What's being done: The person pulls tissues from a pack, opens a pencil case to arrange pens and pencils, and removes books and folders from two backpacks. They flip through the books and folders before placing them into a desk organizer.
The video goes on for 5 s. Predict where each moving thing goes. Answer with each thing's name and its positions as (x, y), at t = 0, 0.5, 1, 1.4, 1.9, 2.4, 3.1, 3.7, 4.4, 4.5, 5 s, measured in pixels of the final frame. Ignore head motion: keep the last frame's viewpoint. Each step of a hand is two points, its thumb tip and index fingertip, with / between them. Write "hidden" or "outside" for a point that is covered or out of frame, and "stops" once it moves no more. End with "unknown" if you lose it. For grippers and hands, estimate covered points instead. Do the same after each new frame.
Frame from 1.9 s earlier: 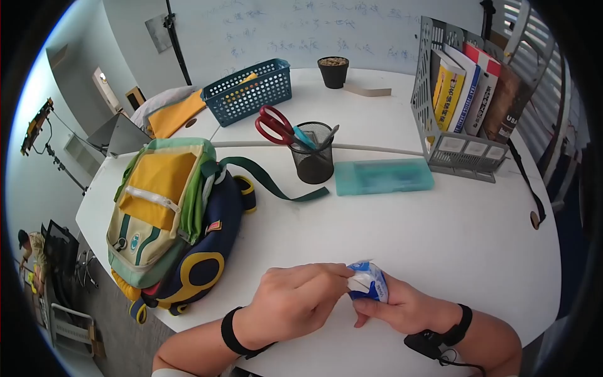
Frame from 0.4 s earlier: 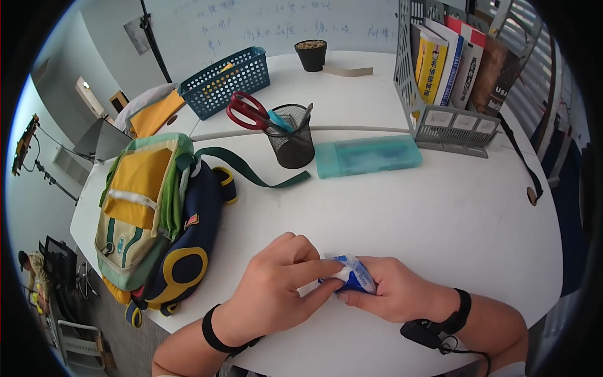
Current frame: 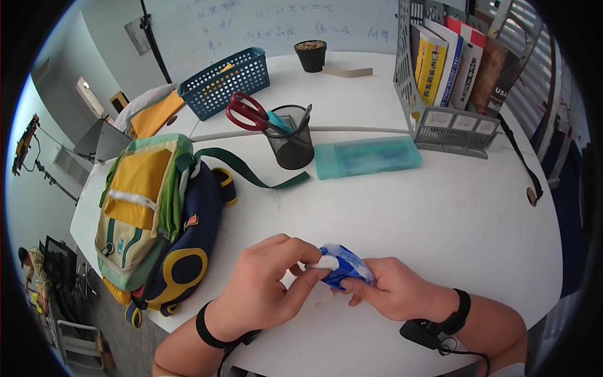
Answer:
blue tissue pack: (347, 268) (349, 270) (347, 271) (348, 282) (379, 228) (356, 278) (354, 304) (369, 277) (373, 254) (377, 253) (380, 248)
folded white tissue: (325, 263) (336, 266) (336, 255) (325, 271) (308, 273) (308, 273) (308, 273) (308, 273) (308, 273) (308, 273) (307, 262)
left hand: (319, 276)/(318, 263) (321, 275)/(317, 261) (308, 269)/(307, 263) (322, 280)/(314, 275) (308, 255)/(303, 237) (331, 296)/(339, 288) (340, 333)/(333, 319) (328, 317)/(344, 300) (301, 275)/(300, 260) (303, 263)/(298, 251) (306, 280)/(285, 273)
right hand: (342, 282)/(333, 282) (342, 288)/(337, 288) (343, 286)/(338, 289) (341, 299)/(347, 305) (366, 251)/(354, 243) (352, 306)/(327, 247) (345, 335)/(317, 277) (358, 306)/(341, 270) (374, 285)/(343, 233) (378, 282)/(346, 231) (370, 266)/(351, 232)

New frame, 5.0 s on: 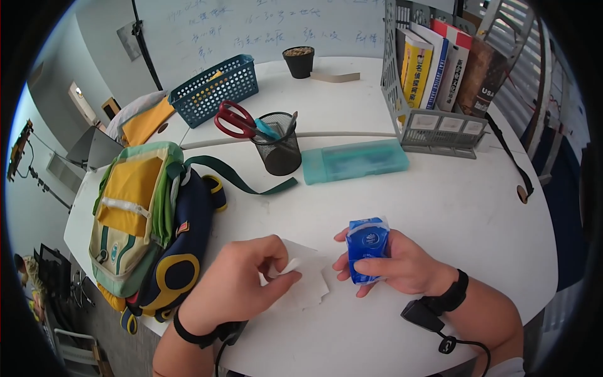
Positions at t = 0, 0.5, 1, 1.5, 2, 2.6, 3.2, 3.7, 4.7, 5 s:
blue tissue pack: (367, 250) (342, 288) (334, 288) (333, 276) (337, 286) (337, 295) (341, 292) (359, 267) (352, 290) (351, 284)
folded white tissue: (292, 265) (318, 275) (302, 277) (301, 279) (323, 280) hidden hidden hidden hidden hidden
folded white tissue: (307, 288) (307, 288) (307, 288) (307, 288) (307, 288) (307, 288) (307, 288) (304, 279) (321, 269) (314, 268)
left hand: (295, 283)/(274, 277) (305, 285)/(302, 273) (299, 285)/(295, 265) (302, 292)/(294, 273) (309, 284)/(307, 272) (320, 303)/(333, 276) (318, 297)/(309, 287) (302, 292)/(301, 254) (306, 283)/(296, 266) (300, 276)/(295, 262)
right hand: (357, 268)/(338, 236) (340, 314)/(313, 271) (340, 296)/(315, 260) (339, 291)/(318, 248) (340, 306)/(321, 271) (339, 316)/(315, 283) (346, 287)/(311, 293) (354, 262)/(326, 254) (347, 328)/(318, 283) (345, 323)/(319, 276)

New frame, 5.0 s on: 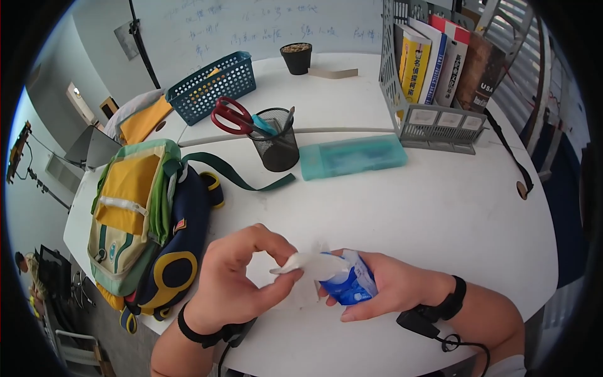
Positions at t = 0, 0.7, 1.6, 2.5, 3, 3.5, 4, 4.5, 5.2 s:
blue tissue pack: (350, 281) (346, 286) (348, 275) (356, 284) (355, 275) (356, 275) (345, 288) (342, 288) (341, 292)
folded white tissue: (312, 265) (318, 276) (343, 279) (352, 273) (351, 263) (349, 264) hidden hidden hidden
folded white tissue: (303, 296) (303, 296) (303, 296) (303, 296) (303, 296) (290, 278) (309, 271) (313, 273) (312, 287)
left hand: (297, 273)/(292, 259) (317, 289)/(314, 266) (316, 292)/(335, 282) (313, 279)/(311, 256) (300, 289)/(289, 263) (292, 294)/(282, 274) (306, 280)/(304, 269) (309, 283)/(300, 273) (315, 297)/(316, 279)
right hand: (343, 320)/(317, 273) (334, 321)/(314, 273) (332, 307)/(314, 281) (345, 299)/(316, 279) (352, 271)/(317, 263) (367, 242)/(318, 260) (341, 328)/(315, 289) (337, 325)/(314, 293) (329, 326)/(318, 301)

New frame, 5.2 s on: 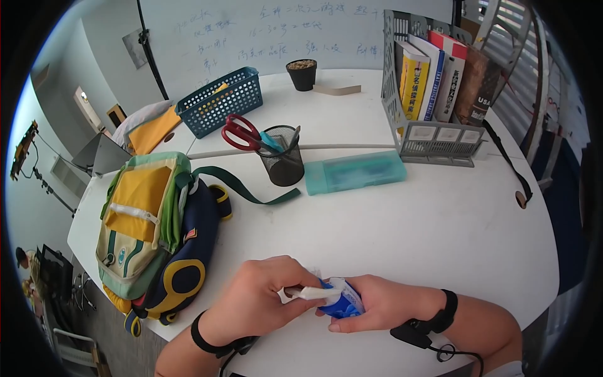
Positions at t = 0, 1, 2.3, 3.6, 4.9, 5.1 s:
folded white tissue: (315, 293) (340, 296) hidden hidden hidden hidden
folded white tissue: (302, 303) (302, 303) (302, 303) (309, 284) (300, 286) (299, 287)
left hand: (318, 303)/(318, 286) (320, 300)/(334, 296) (322, 298)/(314, 285) (312, 292)/(304, 279) (315, 299)/(305, 286) (317, 302)/(318, 268)
right hand: (330, 331)/(320, 308) (330, 330)/(320, 308) (333, 294)/(316, 297) (333, 320)/(320, 303) (325, 313)/(316, 303) (326, 309)/(319, 303)

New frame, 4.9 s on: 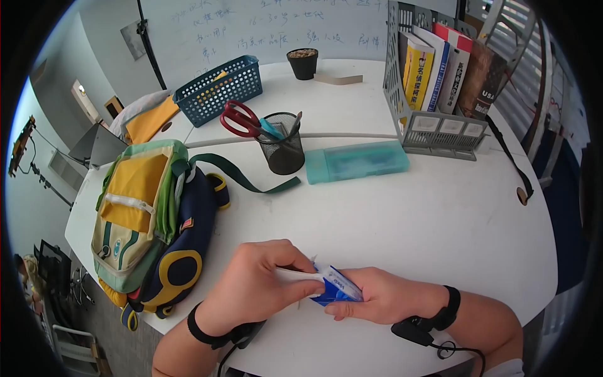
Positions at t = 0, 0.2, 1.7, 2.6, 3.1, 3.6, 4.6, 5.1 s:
blue tissue pack: (337, 287) (342, 282) (346, 297) (346, 297) (346, 286) (344, 295) (345, 278) (343, 286)
folded white tissue: (301, 278) (300, 279) (329, 287) (333, 288) (337, 278) hidden hidden hidden
folded white tissue: hidden hidden hidden hidden hidden (284, 280) (305, 278) (300, 275)
left hand: (316, 291)/(306, 278) (319, 295)/(320, 259) (319, 294)/(312, 285) (325, 289)/(324, 280) (326, 302)/(335, 289) (323, 340)/(322, 321) (310, 293)/(294, 278) (312, 291)/(307, 271)
right hand: (327, 306)/(317, 296) (327, 302)/(320, 295) (343, 264)/(322, 304) (342, 270)/(318, 299) (330, 316)/(309, 278) (340, 326)/(319, 296) (336, 308)/(312, 269) (336, 317)/(316, 283)

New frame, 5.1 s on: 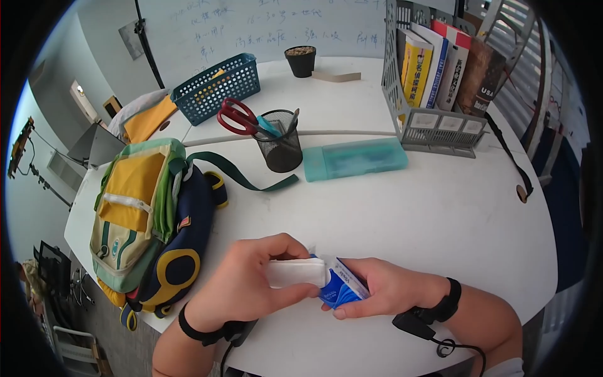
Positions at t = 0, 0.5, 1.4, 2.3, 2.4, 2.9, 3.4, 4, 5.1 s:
folded white tissue: (298, 273) (299, 276) (298, 279) (304, 277) (306, 273) (312, 273) (323, 278) (328, 273) (338, 280)
left hand: (310, 290)/(305, 269) (315, 287)/(311, 270) (315, 286)/(308, 271) (319, 287)/(312, 252) (310, 283)/(299, 245) (305, 273)/(297, 256) (318, 283)/(316, 273) (316, 287)/(319, 277) (317, 267)/(306, 257)
right hand: (334, 316)/(314, 282) (330, 318)/(316, 295) (328, 313)/(319, 290) (337, 282)/(318, 296) (339, 273)/(316, 285) (340, 271)/(315, 286) (340, 266)/(318, 286) (343, 265)/(315, 277) (335, 284)/(317, 283)

